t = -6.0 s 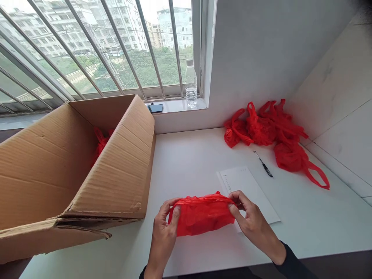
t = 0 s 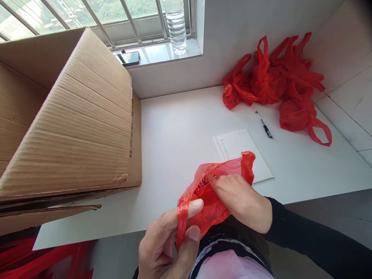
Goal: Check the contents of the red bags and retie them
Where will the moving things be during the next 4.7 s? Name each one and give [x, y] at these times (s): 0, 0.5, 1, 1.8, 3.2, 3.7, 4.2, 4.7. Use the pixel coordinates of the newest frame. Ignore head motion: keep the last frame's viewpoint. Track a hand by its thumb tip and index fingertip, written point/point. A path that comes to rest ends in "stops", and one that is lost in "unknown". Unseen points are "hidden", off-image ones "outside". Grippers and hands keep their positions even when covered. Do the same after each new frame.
red plastic bag: [208, 198] [206, 197] [211, 212] [234, 207] [214, 203] [207, 198] [204, 189] [199, 186]
left hand: [190, 221]/[193, 205] [187, 213]/[191, 194] [155, 236]/[169, 201] [198, 198]/[215, 196] unknown

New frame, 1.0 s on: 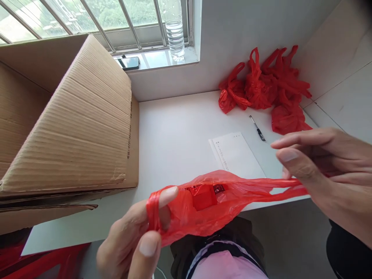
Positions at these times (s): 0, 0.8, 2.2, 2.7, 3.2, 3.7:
red plastic bag: [203, 205] [224, 201] [207, 198] [202, 197] [199, 189] [195, 186]
left hand: [151, 227]/[165, 197] [192, 194]/[208, 192] unknown
right hand: [276, 154]/[275, 147] [259, 198]/[253, 185] [218, 179]/[211, 177] [207, 165]/[196, 167] [220, 165]/[217, 169] [205, 186]/[204, 183]

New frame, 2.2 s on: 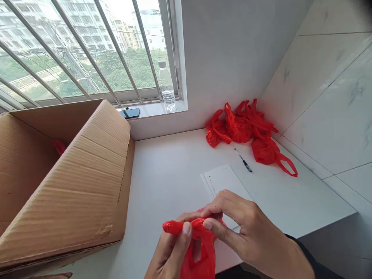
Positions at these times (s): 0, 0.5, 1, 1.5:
red plastic bag: [199, 248] [197, 247] [196, 236] [193, 232]
right hand: [207, 225]/[202, 223] [200, 208]/[191, 209] [214, 205]/[213, 209] [203, 231]/[202, 228]

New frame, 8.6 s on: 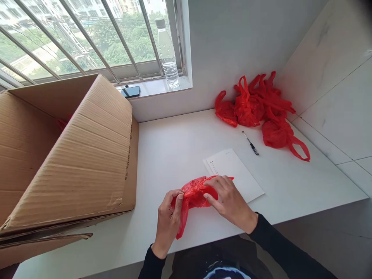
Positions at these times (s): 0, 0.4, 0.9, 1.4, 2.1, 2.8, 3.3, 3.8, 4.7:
red plastic bag: [196, 195] [195, 197] [195, 199] [198, 200] [198, 202] [192, 206] [192, 209] [200, 209] [198, 204]
left hand: [181, 195]/[185, 196] [171, 196]/[174, 191] [179, 194]/[181, 189] [175, 192]/[180, 188] [190, 198]/[192, 194] [190, 194]/[197, 194] [189, 199]/[192, 194] [190, 200]/[198, 193] [176, 211]/[177, 191]
right hand: [210, 192]/[207, 188] [221, 190]/[216, 187] [220, 191]/[218, 190] [222, 189]/[218, 187] [209, 200]/[202, 200] [210, 216]/[203, 209] [200, 209]/[194, 192] [200, 193]/[197, 199] [215, 180]/[214, 183]

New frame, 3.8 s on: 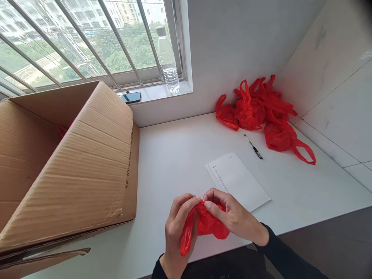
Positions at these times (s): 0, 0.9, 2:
red plastic bag: [206, 221] [204, 215] [197, 212]
left hand: [195, 210]/[203, 202] [180, 221]/[180, 200] [200, 221]/[205, 203]
right hand: [206, 203]/[202, 208] [220, 187]/[219, 190] [211, 216]/[202, 199]

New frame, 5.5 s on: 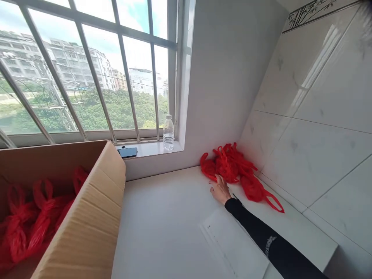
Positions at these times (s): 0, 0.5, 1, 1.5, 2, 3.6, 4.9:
red plastic bag: [209, 168] [214, 192] [203, 238] [214, 262] [223, 271] [230, 278] outside
right hand: [210, 187]/[210, 181] [217, 202]/[211, 196] [222, 223]/[214, 211] [231, 247]/[230, 254] outside [252, 266]/[250, 273] unknown

